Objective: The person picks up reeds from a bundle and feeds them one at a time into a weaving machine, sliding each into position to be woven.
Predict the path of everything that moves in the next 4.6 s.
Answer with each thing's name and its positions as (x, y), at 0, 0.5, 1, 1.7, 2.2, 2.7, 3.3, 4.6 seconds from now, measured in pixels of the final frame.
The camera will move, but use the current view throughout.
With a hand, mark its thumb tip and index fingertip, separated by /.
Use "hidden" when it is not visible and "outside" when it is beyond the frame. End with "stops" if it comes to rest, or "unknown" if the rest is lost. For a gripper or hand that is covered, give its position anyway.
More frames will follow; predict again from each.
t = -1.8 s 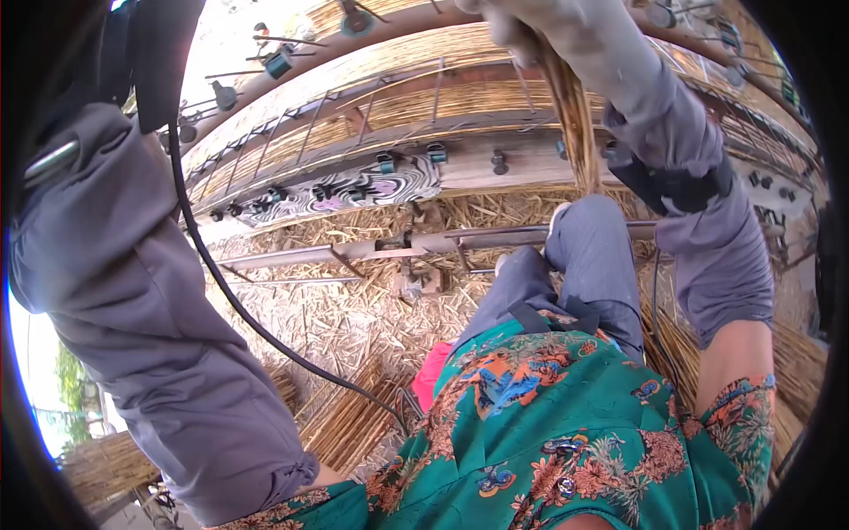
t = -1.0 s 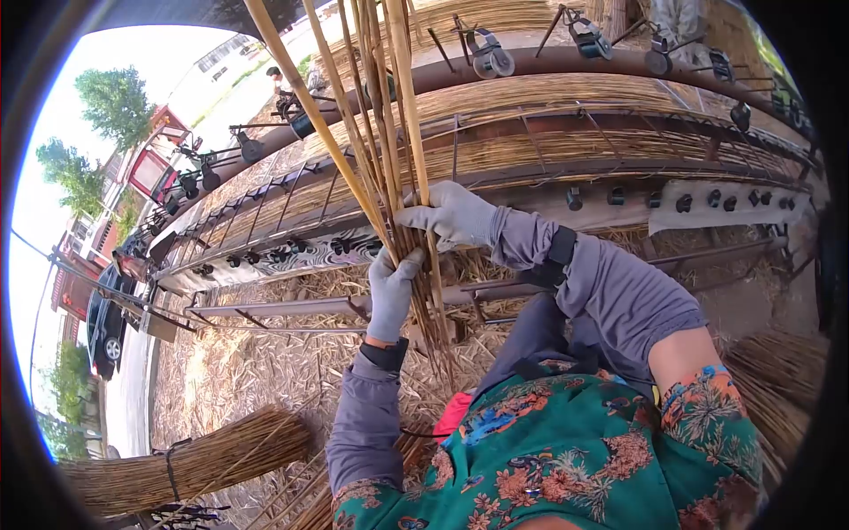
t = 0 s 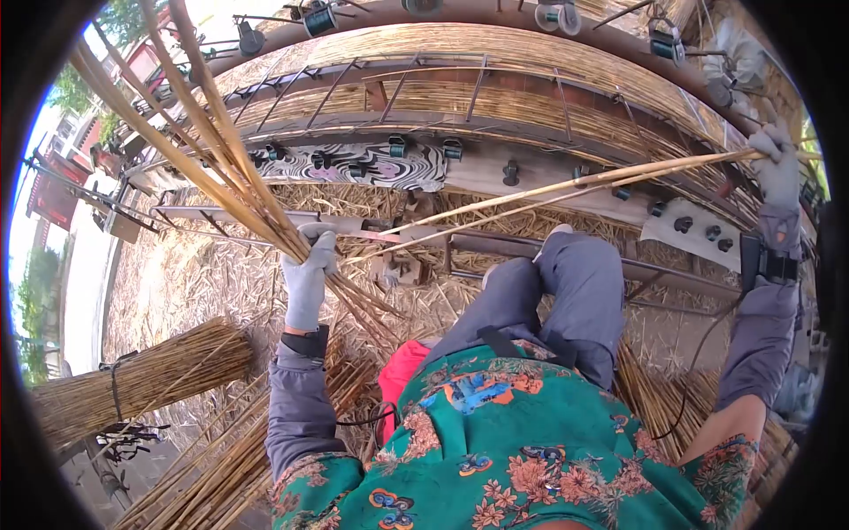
bunch of reeds: (272, 219) (417, 156) (355, 151) (302, 139) (249, 141) (193, 135) (205, 128) (229, 127)
pair of long reeds: (584, 183) (585, 195) (709, 260) (517, 210) (342, 173) (268, 138) (255, 133) (260, 127)
left hand: (327, 242)/(330, 230) (451, 245)/(448, 228) (409, 205)/(409, 205) (340, 172)/(338, 172) (276, 152)/(268, 149) (215, 132)/(205, 132) (230, 125)/(223, 126) (250, 122)/(242, 119)
right hand: (775, 122)/(762, 106) (673, 172)/(660, 165) (570, 273)/(578, 249) (599, 255)/(596, 244) (544, 218)/(535, 211) (409, 151)/(400, 153) (319, 141)/(315, 143) (320, 127)/(316, 127)

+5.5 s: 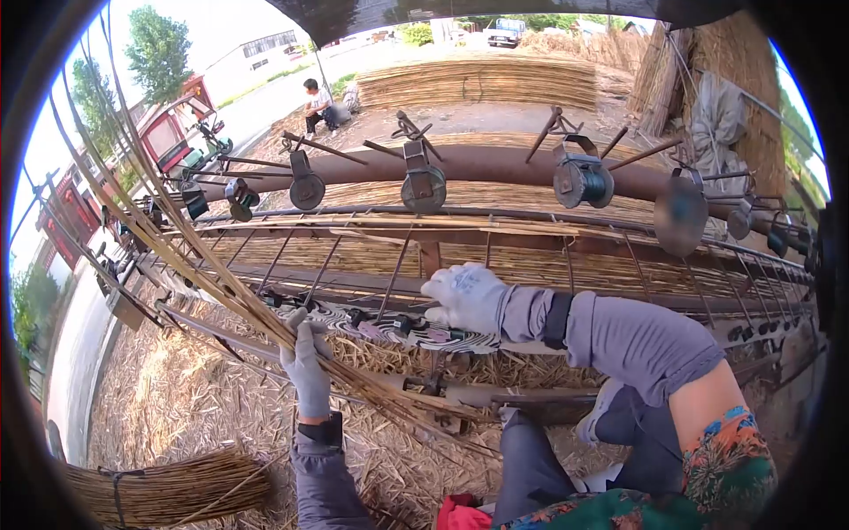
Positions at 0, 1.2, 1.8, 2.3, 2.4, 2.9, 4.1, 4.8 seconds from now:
bunch of reeds: (259, 315) (436, 478) (350, 493) (384, 490) (408, 485) (457, 428) hidden (701, 310)
pair of long reeds: hidden (662, 268) hidden (768, 237) (671, 332) (632, 455) (752, 391) (771, 353)
left hand: (303, 326)/(309, 315) (529, 455)/(525, 439) (455, 475)/(458, 463) (484, 479)/(485, 466) (511, 480)/(499, 453) (535, 447)/(533, 432) (621, 426)/(599, 418) (685, 395)/(676, 389)
right hand: (431, 318)/(427, 287) (601, 423)/(590, 416) unknown

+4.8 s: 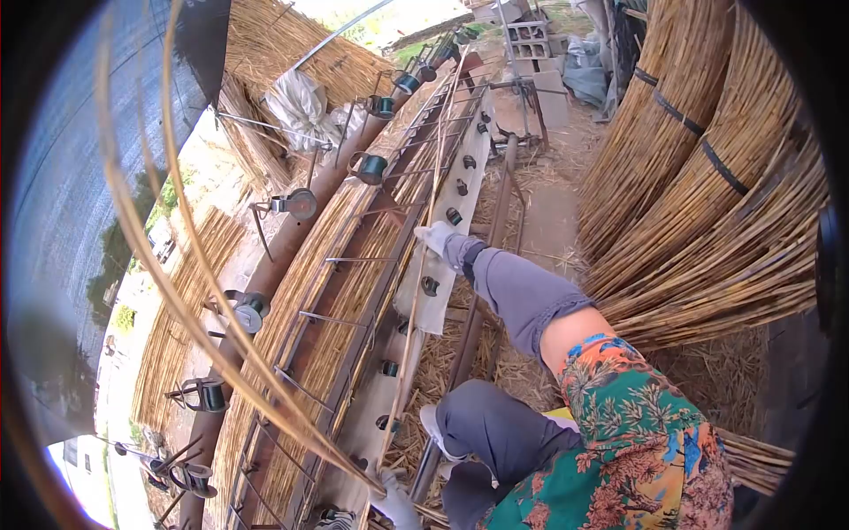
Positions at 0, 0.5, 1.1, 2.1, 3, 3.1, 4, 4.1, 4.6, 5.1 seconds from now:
bunch of reeds: (305, 431) (290, 434) (306, 514) outside outside outside outside outside outside hidden
pair of long reeds: (418, 291) (364, 357) hidden hidden hidden hidden hidden hidden hidden hidden
pair of long reeds: hidden hidden hidden (324, 430) outside outside outside outside outside outside
left hand: (380, 475)/(379, 470) (365, 471)/(352, 454) outside/(368, 511) outside outside outside outside outside outside outside
right hand: (418, 232)/(417, 243) (384, 261)/(382, 270) outside (204, 300)/(194, 299) outside outside (397, 526)/(385, 520) outside/(363, 524) outside outside

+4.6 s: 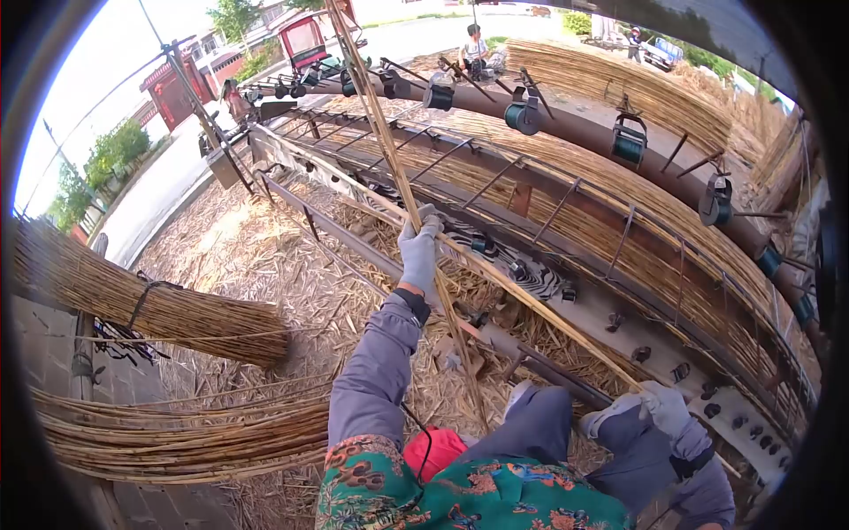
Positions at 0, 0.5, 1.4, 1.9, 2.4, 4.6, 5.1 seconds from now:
bunch of reeds: (405, 192) (373, 164) (372, 157) (410, 188) (562, 236) hidden (798, 258)
pair of long reeds: (511, 288) (471, 242) (438, 201) (522, 151) (522, 151) hidden hidden
long thin reed: hidden hidden hidden hidden (642, 223) hidden (805, 336)
left hand: (434, 219)/(431, 207) (405, 187)/(398, 176) (397, 172)/(396, 170) (435, 206)/(448, 203) (581, 267)/(593, 265) unknown
right hand: (642, 393)/(635, 386) (576, 328)/(569, 316) (504, 244)/(501, 251) (486, 245)/(490, 236) (538, 313)/(537, 311) unknown

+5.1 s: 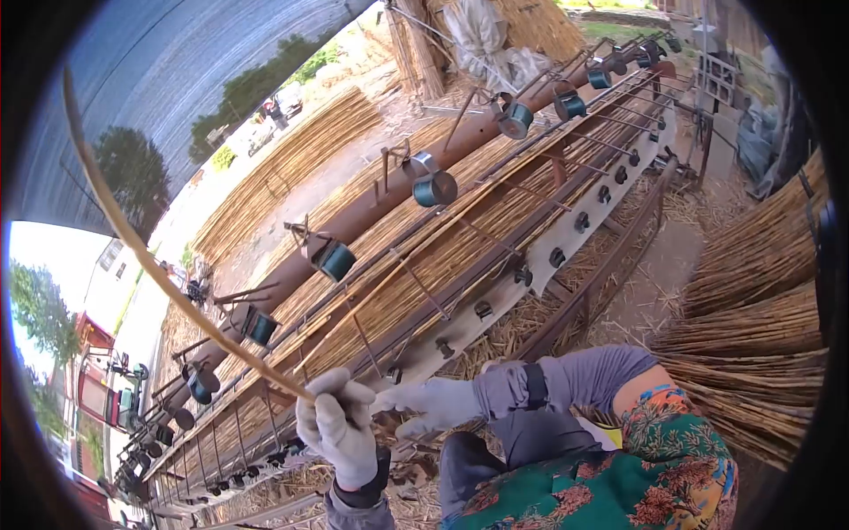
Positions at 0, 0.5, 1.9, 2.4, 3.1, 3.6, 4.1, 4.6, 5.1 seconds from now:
bunch of reeds: (239, 351) (627, 486) (588, 400) (543, 407) hidden hidden hidden hidden hidden
pair of long reeds: hidden hidden hidden hidden (518, 369) (295, 383) (370, 483) (412, 480) (454, 458)
right hand: (397, 425)/(380, 407) (646, 259)/(619, 264) unknown

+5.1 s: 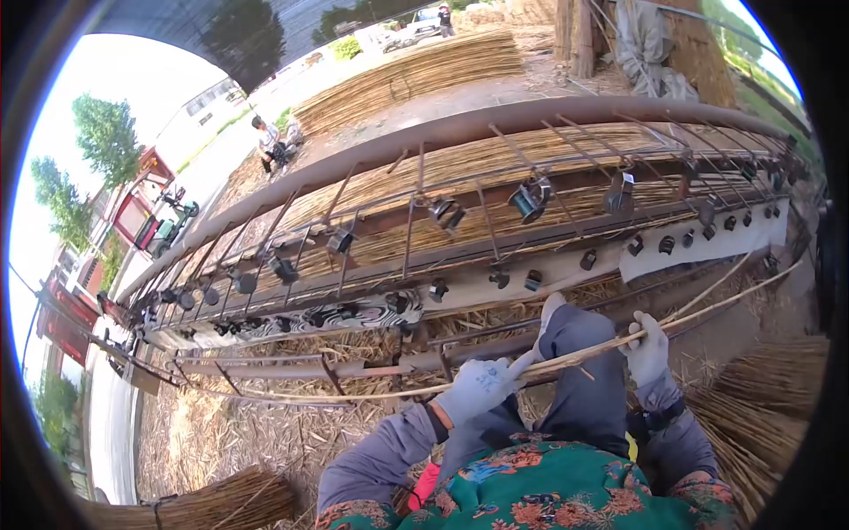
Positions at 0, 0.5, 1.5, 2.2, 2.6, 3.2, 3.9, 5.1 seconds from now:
pair of long reeds: (531, 371) (582, 361) (711, 263) (713, 210) (714, 214) hidden hidden hidden
left hand: (515, 385)/(530, 354) (492, 394)/(504, 366) (600, 338)/(600, 332) (641, 248)/(647, 227) (656, 241)/(649, 221) (640, 223)/(641, 202) (636, 347)/(642, 338) (636, 349)/(640, 343)
right hand: (649, 317)/(635, 316) (685, 303)/(680, 296) (761, 204)/(755, 201) (744, 186)/(736, 188) (745, 193)/(740, 196) (682, 390)/(674, 393) (741, 508)/(731, 515) (712, 487)/(711, 481)

